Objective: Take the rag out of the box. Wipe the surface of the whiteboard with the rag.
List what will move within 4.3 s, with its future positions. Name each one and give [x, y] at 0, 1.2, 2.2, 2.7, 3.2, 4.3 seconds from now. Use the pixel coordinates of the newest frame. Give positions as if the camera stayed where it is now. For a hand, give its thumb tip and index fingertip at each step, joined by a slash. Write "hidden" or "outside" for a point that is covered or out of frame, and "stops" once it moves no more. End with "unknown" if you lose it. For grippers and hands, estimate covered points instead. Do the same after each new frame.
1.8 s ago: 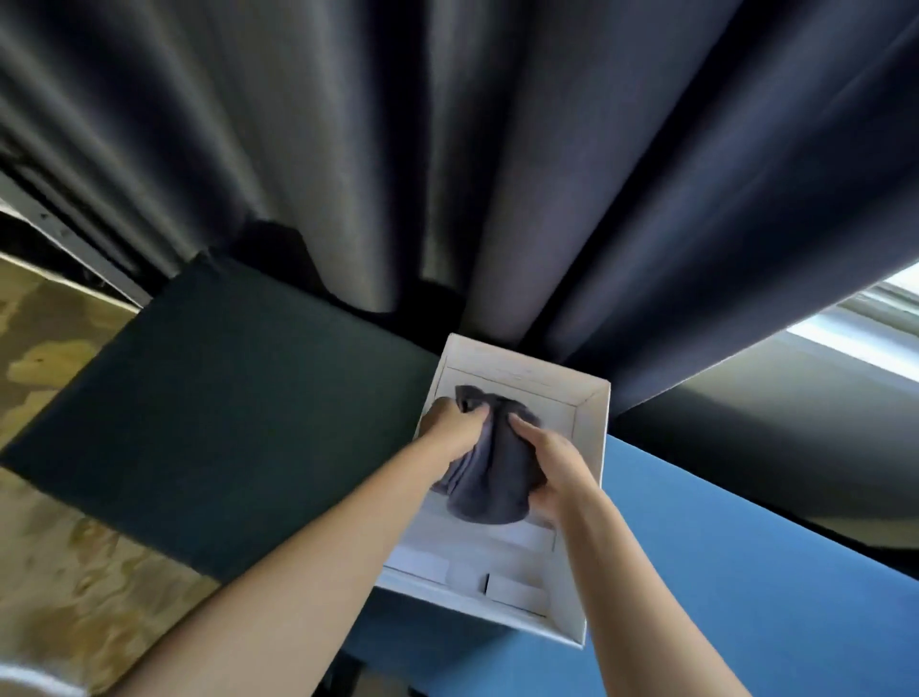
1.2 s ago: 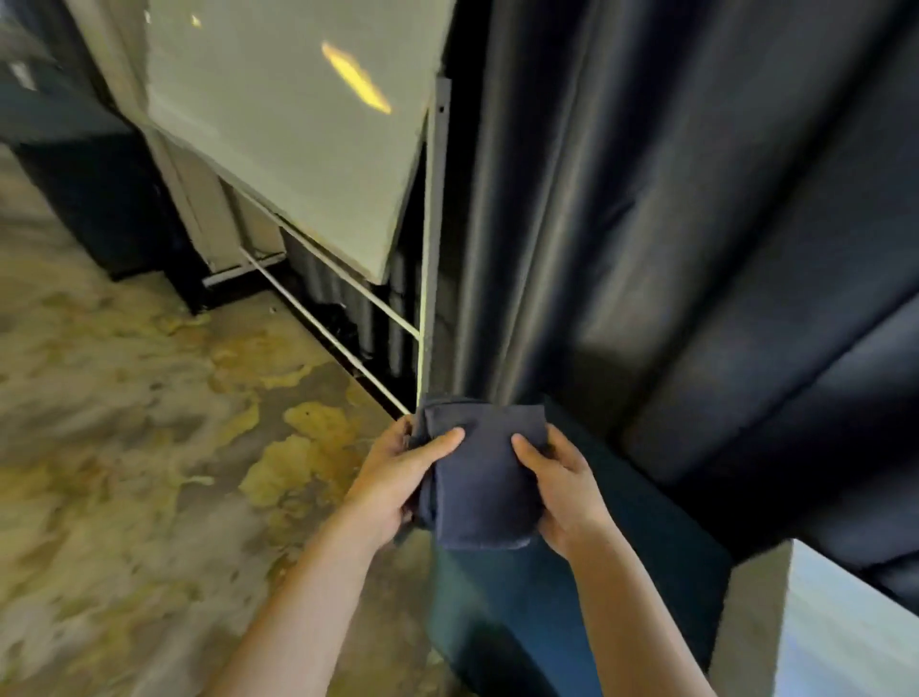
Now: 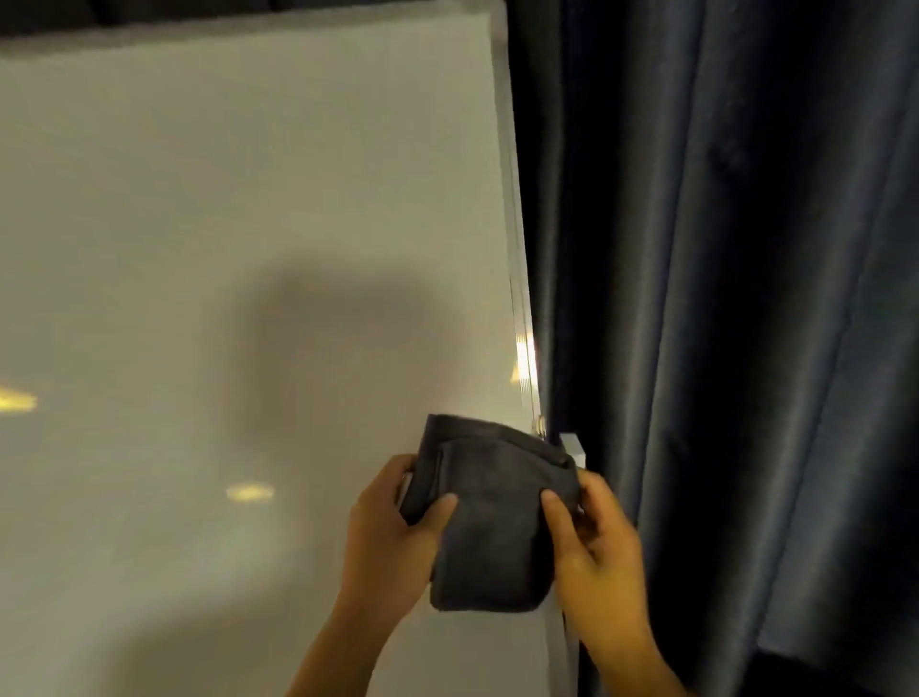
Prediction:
dark gray rag: [492, 514] [119, 112] [80, 101] [157, 71] [354, 35] [455, 187]
left hand: [448, 495]/[443, 469] [36, 21]/[57, 70] [30, 26]/[46, 63] [37, 36]/[39, 69] [98, 25]/[94, 58] [455, 41]/[425, 19]
right hand: [541, 493]/[539, 465] [35, 122]/[42, 53] [67, 153]/[27, 79] [139, 66]/outside [310, 25]/outside [428, 203]/[460, 139]

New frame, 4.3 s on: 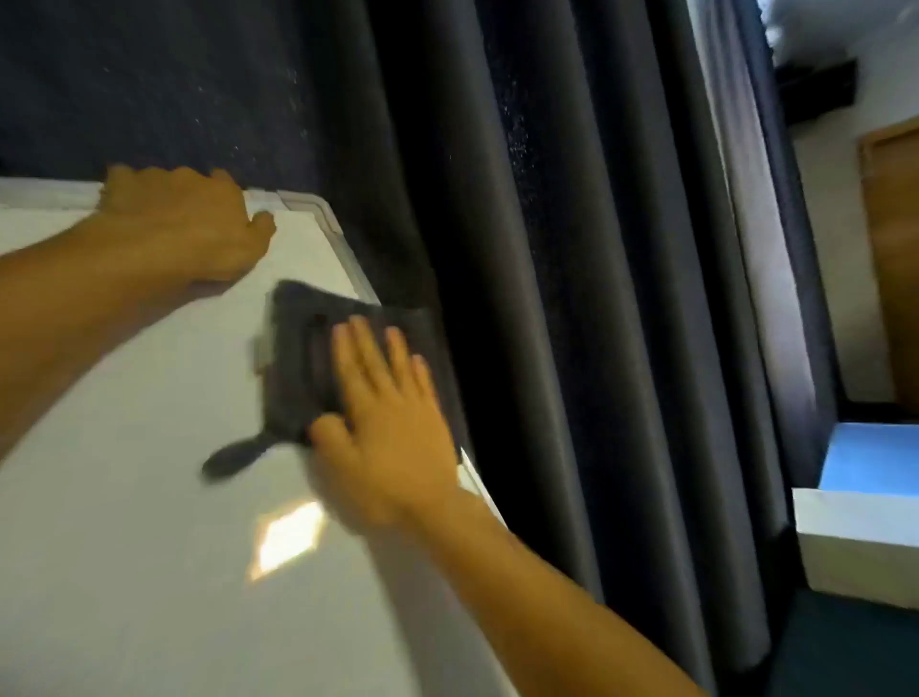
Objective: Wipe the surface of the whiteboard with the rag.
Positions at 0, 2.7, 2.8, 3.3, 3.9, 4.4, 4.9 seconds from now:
dark gray rag: [345, 374] outside outside outside outside outside outside
left hand: [263, 209]/[198, 182] outside outside outside outside outside outside
right hand: [309, 404]/[334, 315] outside outside outside outside outside outside

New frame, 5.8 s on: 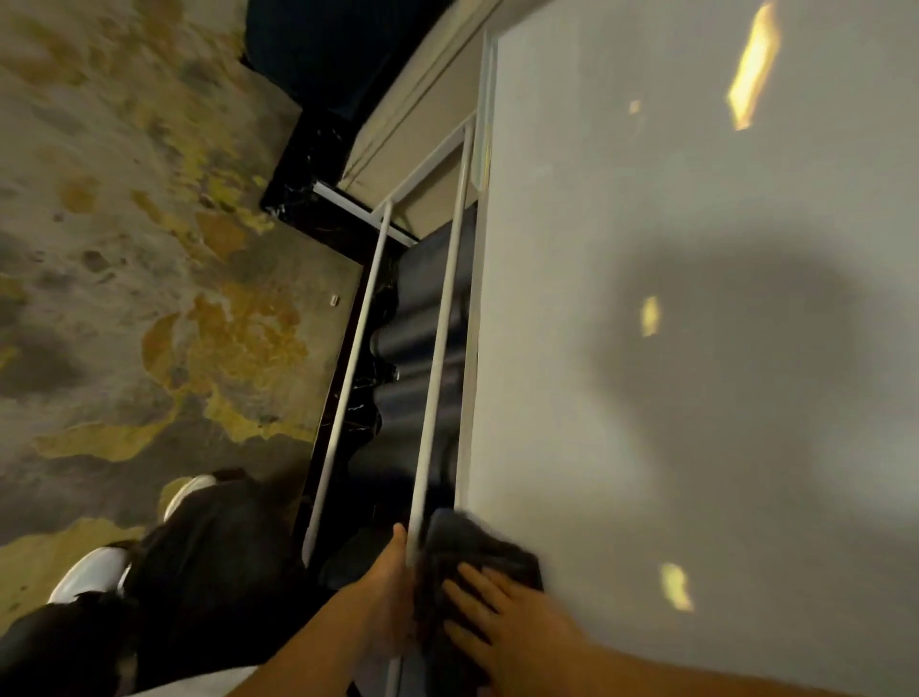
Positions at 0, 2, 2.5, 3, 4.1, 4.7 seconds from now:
dark gray rag: [471, 582] [533, 26] [571, 7] outside outside outside
left hand: [406, 519]/[469, 578] [518, 24]/[517, 47] unknown
right hand: [476, 659]/[438, 609] [517, 31]/[523, 13] [552, 16]/[564, 4] outside outside outside

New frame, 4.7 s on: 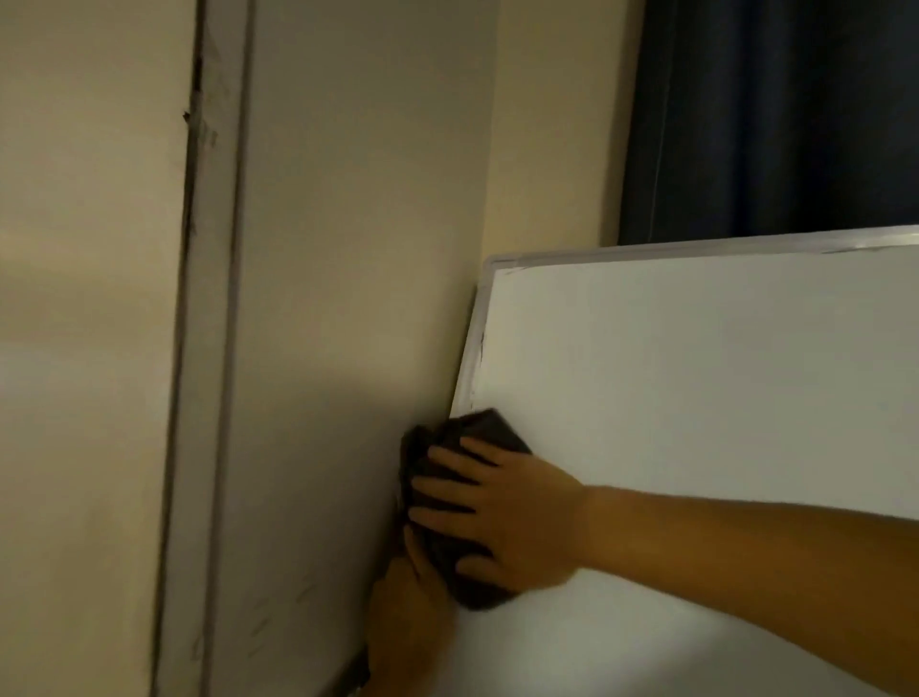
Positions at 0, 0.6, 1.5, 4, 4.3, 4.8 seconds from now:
dark gray rag: [462, 496] [626, 255] [638, 269] hidden hidden hidden
left hand: [428, 517]/[412, 530] [517, 221]/[500, 243] [530, 223]/[515, 259] unknown
right hand: [455, 549]/[421, 496] [612, 252]/[623, 208] [608, 262]/[628, 218] unknown

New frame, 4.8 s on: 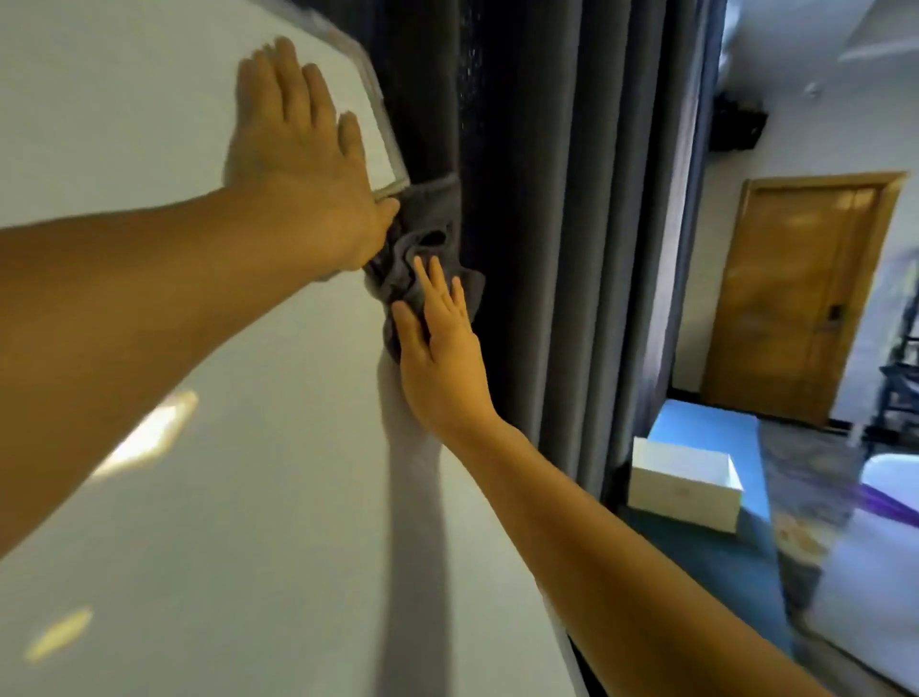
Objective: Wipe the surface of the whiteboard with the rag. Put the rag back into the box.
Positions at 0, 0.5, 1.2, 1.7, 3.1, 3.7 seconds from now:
dark gray rag: [424, 266] outside outside outside [728, 445] [686, 467]
left hand: [405, 198]/[351, 95] outside/[578, 664] outside outside/[905, 597] [711, 434]/[706, 443] [673, 469]/[675, 473]
right hand: [394, 304]/[417, 252] outside outside outside/[917, 582] [707, 427]/[703, 431] [672, 452]/[661, 454]

